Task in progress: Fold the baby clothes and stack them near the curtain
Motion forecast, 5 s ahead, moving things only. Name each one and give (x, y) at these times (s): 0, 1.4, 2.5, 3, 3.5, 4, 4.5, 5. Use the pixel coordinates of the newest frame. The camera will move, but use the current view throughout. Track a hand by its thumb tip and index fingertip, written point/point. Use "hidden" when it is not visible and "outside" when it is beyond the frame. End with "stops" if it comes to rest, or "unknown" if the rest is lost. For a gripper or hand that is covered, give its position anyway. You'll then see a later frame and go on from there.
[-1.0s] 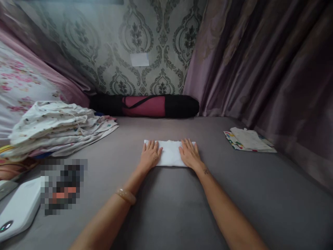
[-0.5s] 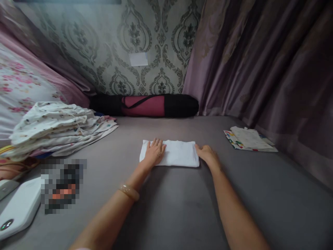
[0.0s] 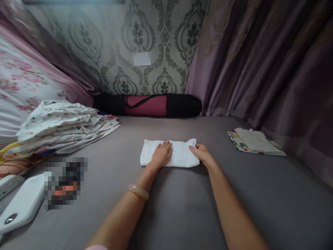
plain white baby cloth: (171, 153) (159, 152) (153, 152) stops
left hand: (171, 149)/(172, 144) (153, 144)/(155, 144) (144, 150)/(144, 140) (139, 146)/(141, 142) (137, 145)/(139, 143) (131, 144)/(133, 143) (144, 145)/(141, 146) (151, 151)/(142, 150)
right hand: (188, 148)/(189, 149) (161, 144)/(160, 142) (158, 142)/(161, 135) (153, 146)/(160, 138) (145, 149)/(151, 141) (135, 154)/(142, 143) (160, 140)/(161, 133) (158, 149)/(159, 143)

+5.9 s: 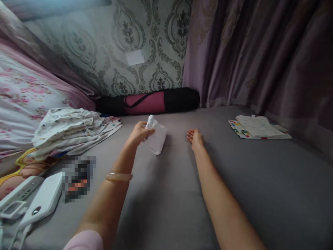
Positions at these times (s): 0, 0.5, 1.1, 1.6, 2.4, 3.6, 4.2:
plain white baby cloth: (156, 136) (165, 136) (170, 143) (168, 142) (168, 142) (164, 140) (172, 140)
left hand: (154, 130)/(151, 125) (170, 138)/(168, 135) (178, 137)/(178, 132) (187, 151)/(187, 142) (171, 138)/(171, 132) (161, 134)/(165, 133) (168, 135)/(170, 134)
right hand: (196, 130)/(190, 129) (193, 130)/(188, 130) (193, 130)/(188, 131) (193, 131)/(188, 131) (189, 131)/(185, 133) (174, 133)/(178, 130) (176, 136)/(176, 135)

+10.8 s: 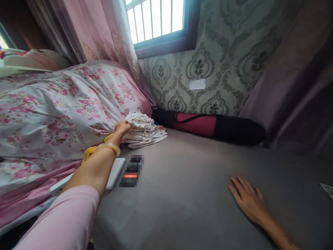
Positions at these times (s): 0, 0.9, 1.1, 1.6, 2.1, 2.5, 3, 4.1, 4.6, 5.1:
white baby shirt with hippo print: (137, 120) (210, 161) (209, 163) (220, 174) (229, 177) (230, 179) (238, 174) (233, 185) (253, 161) (250, 160)
left hand: (130, 126)/(129, 125) (212, 133)/(208, 134) (212, 138)/(207, 138) (227, 159)/(223, 162) (231, 159)/(230, 159) (230, 158)/(230, 163) (220, 178)/(213, 170) (215, 145)/(212, 150) (214, 134)/(211, 135) (219, 131)/(217, 132)
right hand: (232, 188)/(231, 179) (219, 164)/(224, 152) (216, 158)/(214, 157) (230, 160)/(224, 157) (240, 165)/(236, 159) (233, 162)/(229, 159) (254, 157)/(248, 155) (266, 163)/(256, 162) (282, 148)/(269, 152) (277, 138)/(270, 141)

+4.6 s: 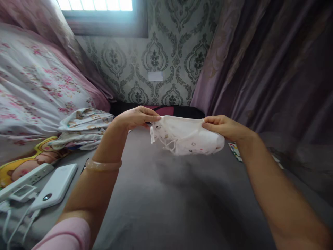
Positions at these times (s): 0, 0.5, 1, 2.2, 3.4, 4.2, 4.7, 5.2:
white baby shirt with hippo print: (185, 136) (187, 136) (184, 131) (182, 174) (175, 169) (174, 166) stops
left hand: (161, 121)/(160, 122) (168, 118)/(168, 119) (168, 109)/(170, 113) unknown
right hand: (200, 125)/(197, 129) (201, 119)/(199, 121) (197, 120)/(194, 124) (208, 135)/(201, 135) (185, 146)/(185, 146) (213, 156)/(213, 160) (220, 164)/(222, 166) (225, 166)/(225, 164)

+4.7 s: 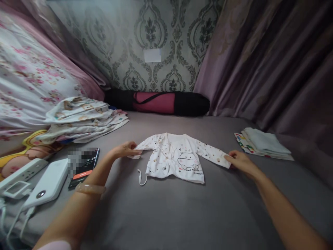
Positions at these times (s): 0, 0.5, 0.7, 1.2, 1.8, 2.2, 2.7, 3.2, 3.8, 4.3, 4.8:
left hand: (141, 153)/(138, 150) (127, 142)/(133, 142) (121, 146)/(126, 145) (131, 139)/(129, 140) (123, 139)/(124, 139) (156, 138)/(157, 135) (144, 142)/(139, 137) (139, 139)/(137, 137) (194, 146)/(193, 140) stops
right hand: (225, 156)/(227, 158) (229, 158)/(229, 155) (225, 148)/(226, 146) (158, 135)/(159, 134) (154, 140)/(157, 134) (156, 141)/(157, 134) (156, 140)/(157, 133) (158, 135)/(160, 128) (194, 151)/(197, 144) (224, 157)/(223, 155) (230, 148)/(230, 148)

